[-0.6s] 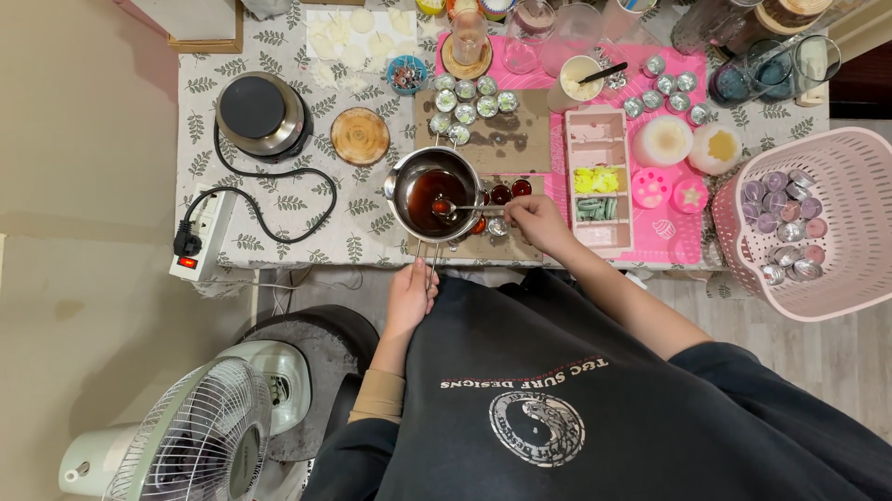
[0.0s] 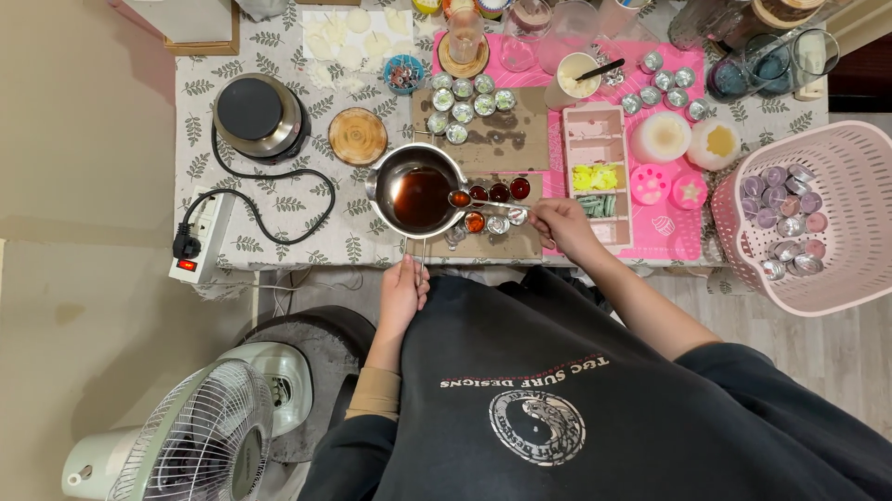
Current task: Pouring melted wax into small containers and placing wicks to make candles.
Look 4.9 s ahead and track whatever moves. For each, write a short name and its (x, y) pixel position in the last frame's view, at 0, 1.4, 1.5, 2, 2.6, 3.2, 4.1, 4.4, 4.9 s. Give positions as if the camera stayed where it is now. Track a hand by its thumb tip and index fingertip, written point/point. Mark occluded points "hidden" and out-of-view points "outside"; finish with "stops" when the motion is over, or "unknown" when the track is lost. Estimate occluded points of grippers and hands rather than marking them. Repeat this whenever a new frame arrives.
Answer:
steel melting pot: (418, 191) (408, 194) (412, 194) (425, 196) (425, 194) (400, 192) (390, 192) (398, 195) (419, 197)
long metal spoon: (493, 203) (512, 198) (505, 195) (473, 204) (470, 206) (501, 213) (501, 230) (511, 220) (469, 202)
left hand: (406, 256)/(423, 276) (399, 257)/(417, 276) (403, 258)/(420, 277) (410, 259)/(426, 280) (411, 259)/(428, 283) (393, 257)/(411, 274) (387, 258)/(405, 273) (392, 260)/(411, 276) (408, 261)/(425, 280)
right hand: (536, 209)/(534, 224) (547, 213)/(546, 221) (542, 205)/(540, 215) (497, 207)/(502, 211) (510, 208)/(510, 222) (543, 217)/(541, 234) (528, 242)/(531, 245) (535, 231)/(537, 234) (501, 209)/(505, 213)

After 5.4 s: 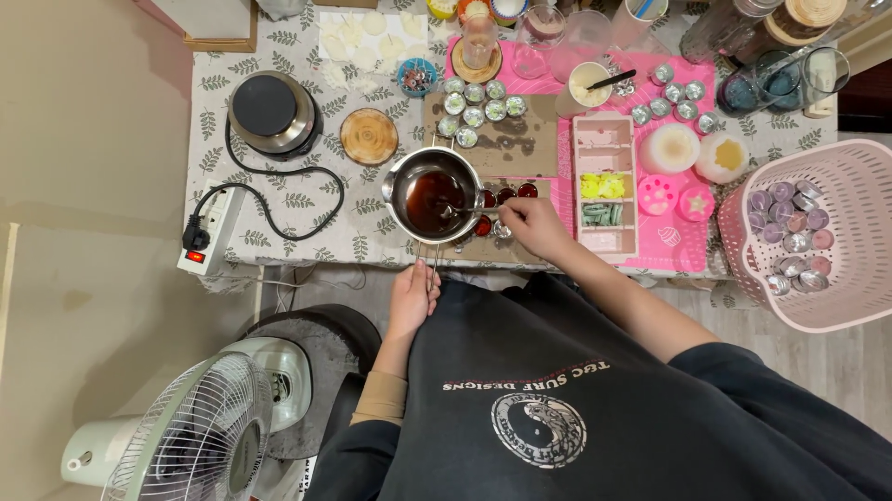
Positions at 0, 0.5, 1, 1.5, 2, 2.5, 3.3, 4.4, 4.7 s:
steel melting pot: (435, 195) (432, 193) (410, 190) (401, 190) (411, 192) (434, 193) (434, 194) (406, 189) (406, 190)
long metal spoon: (477, 210) (475, 204) (508, 214) (515, 229) (543, 226) (481, 206) (479, 206) (511, 230) (514, 226)
left hand: (418, 259)/(434, 281) (417, 256)/(433, 279) (401, 255)/(418, 273) (395, 255)/(413, 272) (401, 257)/(418, 275) (417, 257)/(433, 280) (418, 259)/(432, 284) (396, 256)/(414, 275) (396, 257)/(415, 276)
right hand: (501, 212)/(506, 220) (517, 207)/(516, 222) (551, 220)/(546, 237) (548, 236)/(543, 250) (548, 234)/(548, 239) (509, 211)/(513, 217) (520, 207)/(521, 225) (538, 240)/(538, 249) (538, 242)/(540, 245)

